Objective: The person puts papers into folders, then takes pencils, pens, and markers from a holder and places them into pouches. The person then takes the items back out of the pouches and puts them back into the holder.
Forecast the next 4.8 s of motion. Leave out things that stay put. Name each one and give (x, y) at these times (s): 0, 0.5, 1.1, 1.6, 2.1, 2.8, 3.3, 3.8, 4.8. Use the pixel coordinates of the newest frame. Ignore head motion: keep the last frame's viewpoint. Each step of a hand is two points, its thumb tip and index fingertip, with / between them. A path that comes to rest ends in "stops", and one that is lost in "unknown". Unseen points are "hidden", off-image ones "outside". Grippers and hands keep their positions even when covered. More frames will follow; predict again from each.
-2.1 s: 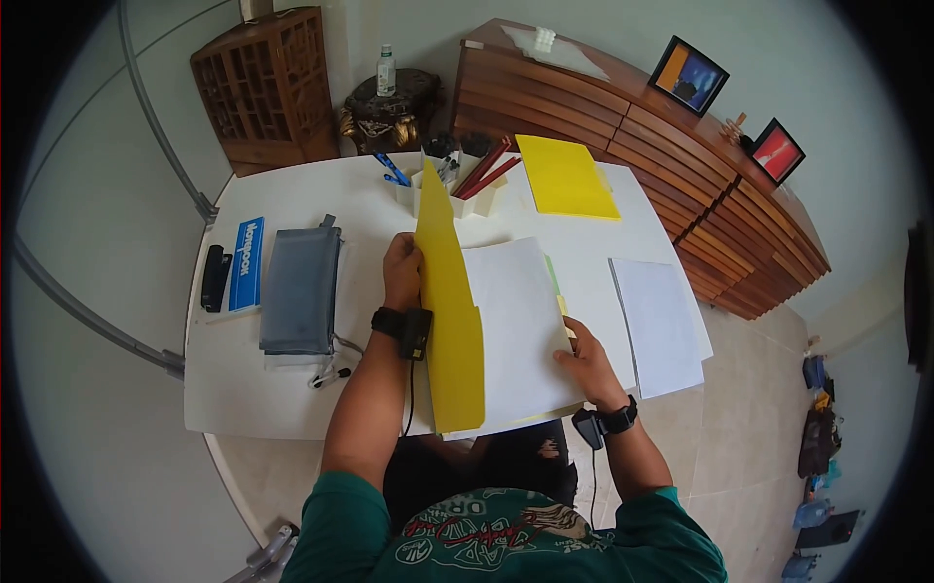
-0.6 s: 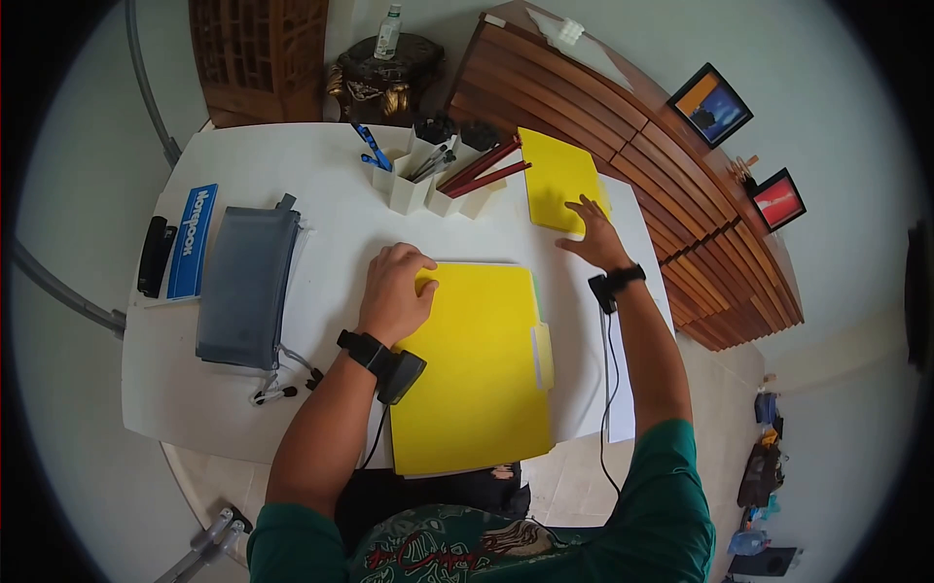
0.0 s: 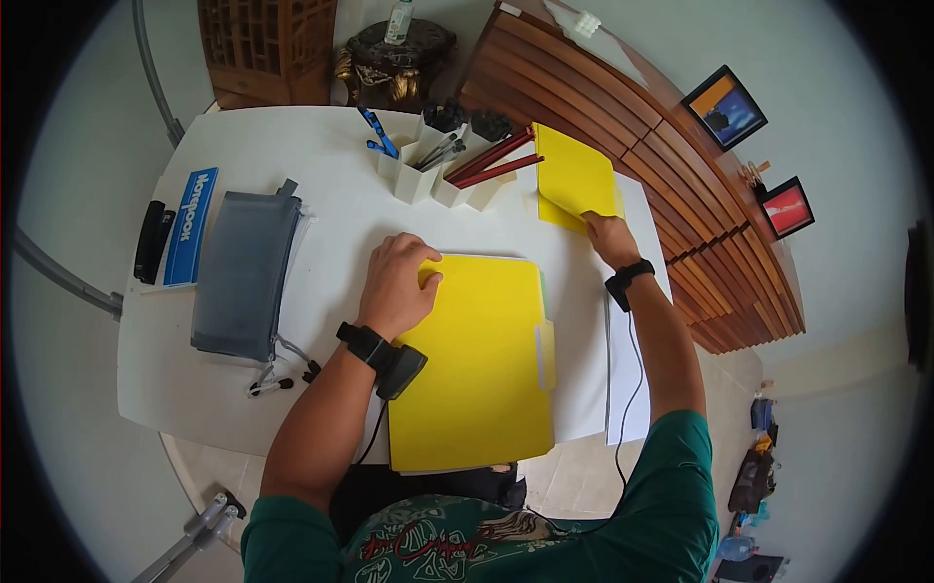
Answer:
yellow folder: (578, 175) (519, 355) (478, 352) (481, 352) (482, 353) (457, 362) (432, 328) (475, 362) (472, 362)
yellow folder: (558, 217) (558, 217) (558, 217) (558, 217) (558, 217) (558, 217) (558, 217) (558, 217) (623, 212)
white paper sheets: (626, 372) (626, 372) (626, 372) (635, 361) (641, 361) (656, 347) (506, 360) hidden hidden
left hand: (431, 276)/(433, 261) (436, 266)/(437, 253) (443, 287)/(443, 251) (443, 287)/(437, 253) (439, 281)/(435, 251) (386, 234)/(389, 235) (393, 228)/(401, 232) (421, 276)/(432, 270) (419, 268)/(428, 264)
right hand: (588, 223)/(584, 216) (534, 459)/(524, 439) (633, 380)/(654, 359) (654, 377)/(673, 369) (656, 377)/(675, 372) (665, 374)/(657, 369) (530, 377)/(538, 345) (572, 349)/(567, 331) (659, 264)/(653, 246)

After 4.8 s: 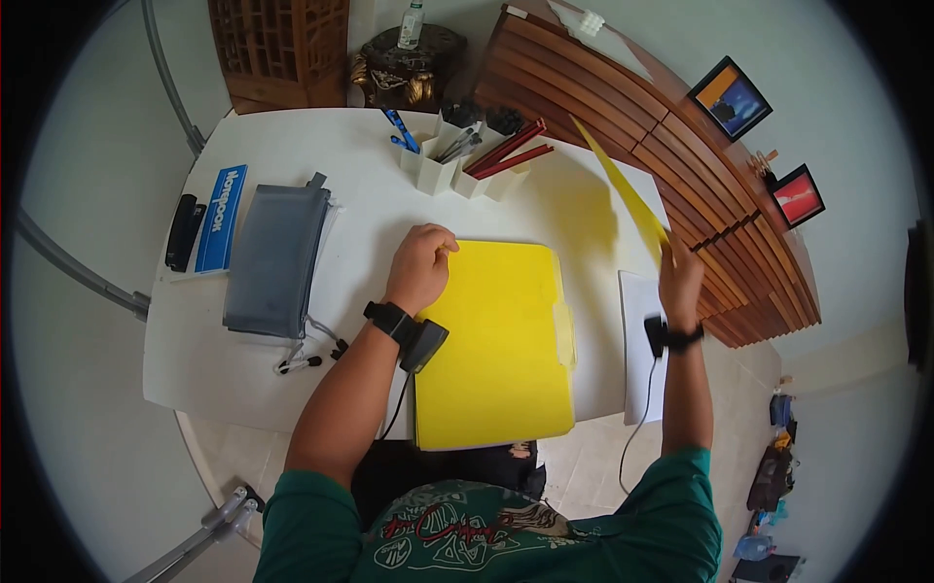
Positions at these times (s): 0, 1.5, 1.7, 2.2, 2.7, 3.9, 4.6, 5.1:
yellow folder: (625, 189) (485, 344) (488, 341) (428, 313) (505, 363) (557, 329) (592, 358) (577, 352)
white paper sheets: (641, 347) (661, 355) (657, 351) (505, 345) hidden hidden hidden hidden
left hand: (441, 253)/(449, 248) (420, 222)/(421, 222) (422, 221)/(424, 223) (421, 222)/(424, 224) (462, 270)/(469, 255) (507, 351)/(493, 307) (595, 377)/(640, 297) (577, 355)/(582, 293)
right hand: (666, 245)/(660, 228) (679, 397)/(683, 388) (660, 416)/(659, 404) (553, 392)/(563, 360) (611, 419)/(608, 415) (590, 359)/(592, 330) (572, 366)/(576, 325) (574, 362)/(586, 313)

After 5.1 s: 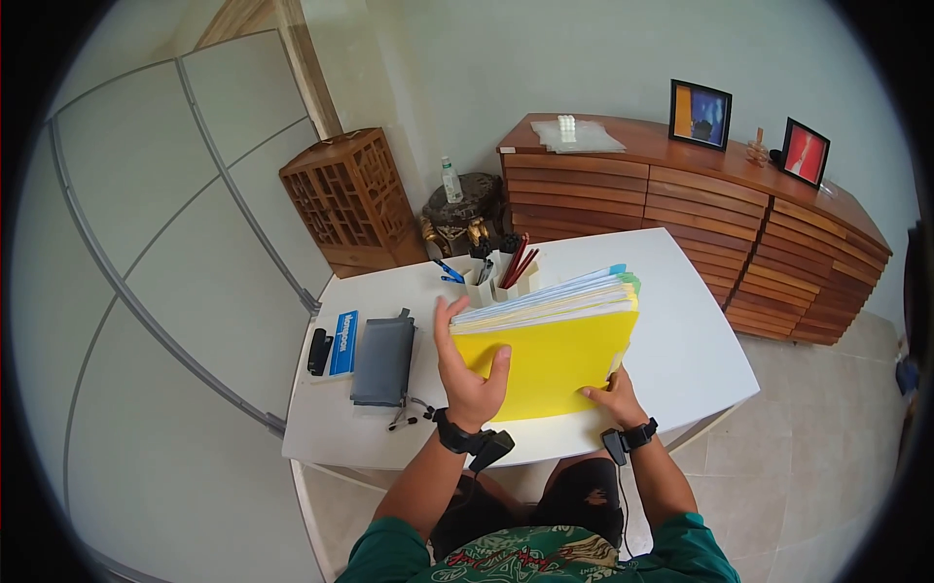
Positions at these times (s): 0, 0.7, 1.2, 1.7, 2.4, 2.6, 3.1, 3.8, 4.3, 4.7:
yellow folder: (547, 363) (575, 360) (657, 308) (650, 288) (640, 262) stops
gray mesh zipper pouch: (382, 360) (382, 360) (382, 360) (382, 360) (387, 346) (387, 349) (509, 365) (510, 374) (508, 379) (504, 367)
bunch of red pencils: (518, 262) (518, 262) (518, 262) (518, 262) (518, 262) (518, 262) (518, 262) (515, 265) (517, 269) (543, 338)
left hand: (499, 343)/(473, 307) (531, 423)/(520, 404) (606, 455)/(666, 457) unknown
right hand: (586, 387)/(593, 352) (626, 404)/(625, 381) (706, 335)/(701, 331) unknown

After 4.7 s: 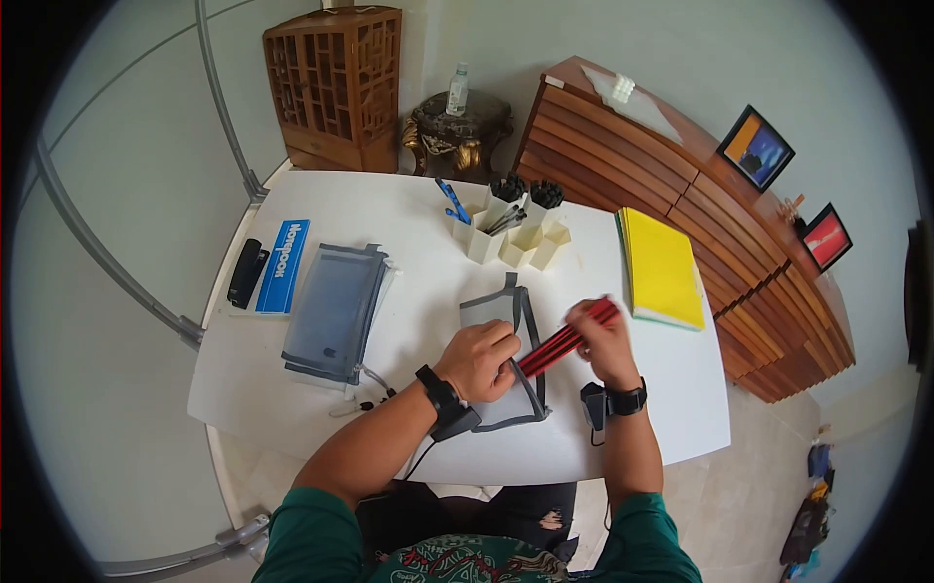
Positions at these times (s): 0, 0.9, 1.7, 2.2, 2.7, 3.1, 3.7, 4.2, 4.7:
gray mesh zipper pouch: (504, 359) (500, 385) (493, 386) (493, 351) (468, 327) (468, 324) (458, 361) (361, 174) (353, 228)
bunch of red pencils: (565, 338) (512, 382) (474, 395) (488, 345) (456, 326) (454, 321) hidden hidden (345, 220)
left hand: (504, 363)/(506, 356) (489, 321)/(489, 322) (499, 339)/(509, 318) (530, 424)/(533, 405) (525, 375)/(510, 368) (524, 370)/(508, 370) (439, 376)/(427, 383) (354, 214)/(348, 211) (358, 275)/(349, 267)
right hand: (578, 310)/(577, 320) (515, 361)/(521, 363) (512, 361)/(508, 357) (532, 344)/(529, 349) (532, 379)/(527, 364) (532, 355)/(529, 351) (546, 322)/(543, 319) stops

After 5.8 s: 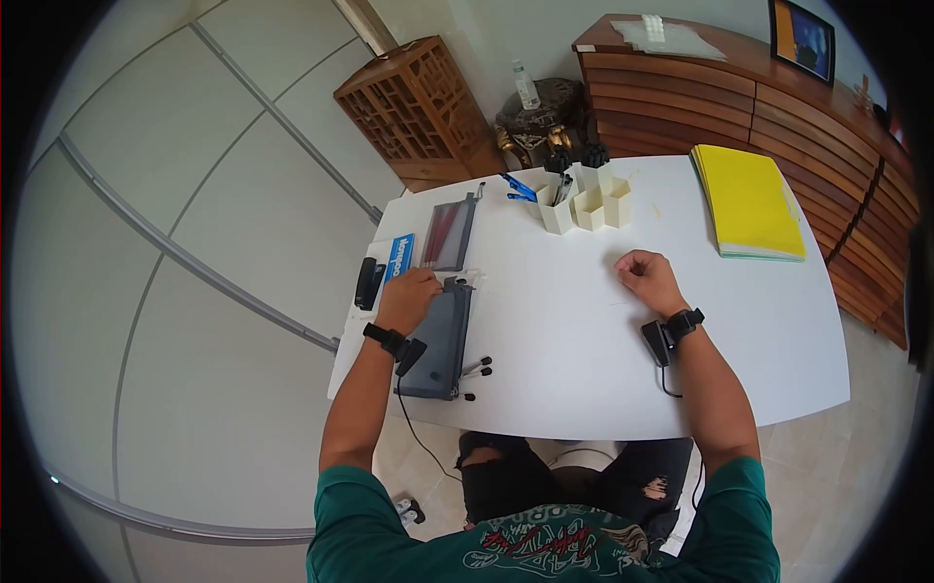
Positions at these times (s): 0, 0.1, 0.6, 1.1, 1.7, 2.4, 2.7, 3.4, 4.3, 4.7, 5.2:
gray mesh zipper pouch: (436, 340) (435, 342) (451, 338) (590, 311) (596, 325) (579, 315) (578, 313) (589, 316) (605, 326) (610, 325) (609, 302)
bunch of black pens: (562, 188) (562, 188) (562, 188) (562, 188) (562, 188) (584, 179) (621, 259) (607, 322) (596, 319) (600, 323) (604, 288)
left hand: (438, 290)/(435, 288) (435, 291)/(433, 290) (448, 277)/(449, 276) (550, 260)/(555, 251) (582, 301)/(585, 295) (576, 303)/(570, 297) (565, 304)/(563, 294) (565, 309)/(565, 296) (569, 313)/(569, 301) (575, 312)/(577, 299) (618, 346)/(611, 330)
right hand: (622, 274)/(619, 271) (622, 274)/(619, 271) (619, 277)/(615, 275) (611, 299)/(595, 291) (611, 250)/(609, 250) (591, 171)/(595, 168) (634, 261)/(636, 252) (605, 329)/(603, 314) (596, 279)/(605, 278) (605, 281)/(617, 271) (624, 373)/(615, 373)

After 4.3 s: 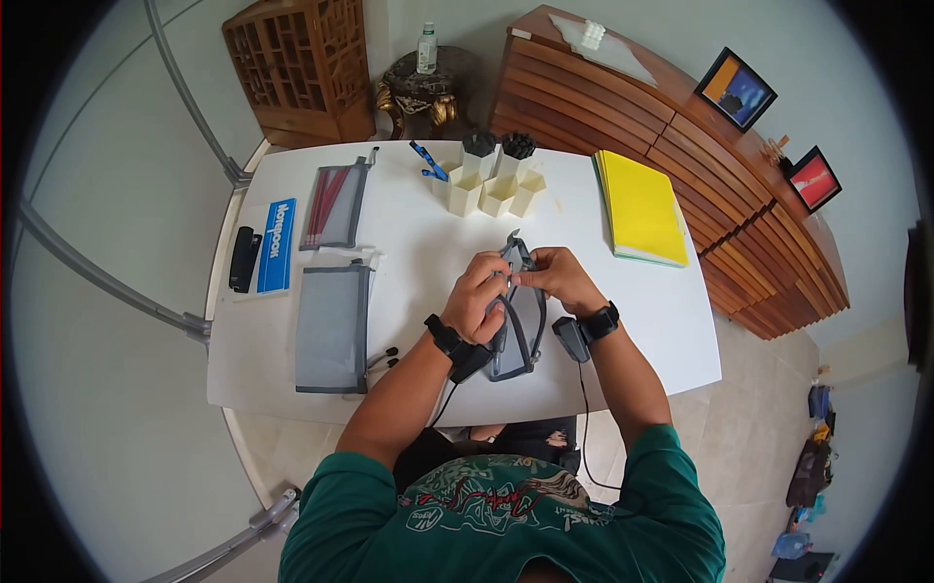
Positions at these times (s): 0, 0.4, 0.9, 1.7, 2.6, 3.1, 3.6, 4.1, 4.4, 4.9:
gray mesh zipper pouch: (515, 315) (517, 313) (518, 291) (465, 346) (329, 209) stops
gray mesh zipper pouch: (333, 328) (333, 328) (333, 328) (333, 328) (340, 335) (352, 337) (495, 346) (466, 357) stops
bunch of black pens: (508, 309) (510, 312) (515, 279) (463, 358) (326, 210) stops
bunch of blue pens: (430, 163) (430, 163) (430, 163) (430, 163) (430, 163) (430, 163) (430, 163) (430, 163) (425, 155) (440, 143)
left hand: (496, 308)/(497, 296) (502, 307)/(505, 294) (543, 340)/(535, 324) (429, 343)/(428, 342) (353, 338)/(352, 298) (345, 331)/(347, 314) (493, 345)/(500, 320) (449, 344)/(453, 333) stops
right hand: (516, 273)/(523, 272) (527, 276)/(533, 265) (543, 362)/(533, 362) (583, 326)/(577, 334) (577, 331)/(575, 331) (577, 334)/(573, 334) (516, 346)/(516, 334) (488, 266)/(491, 229) (419, 181)/(424, 142) (425, 128)/(435, 123)

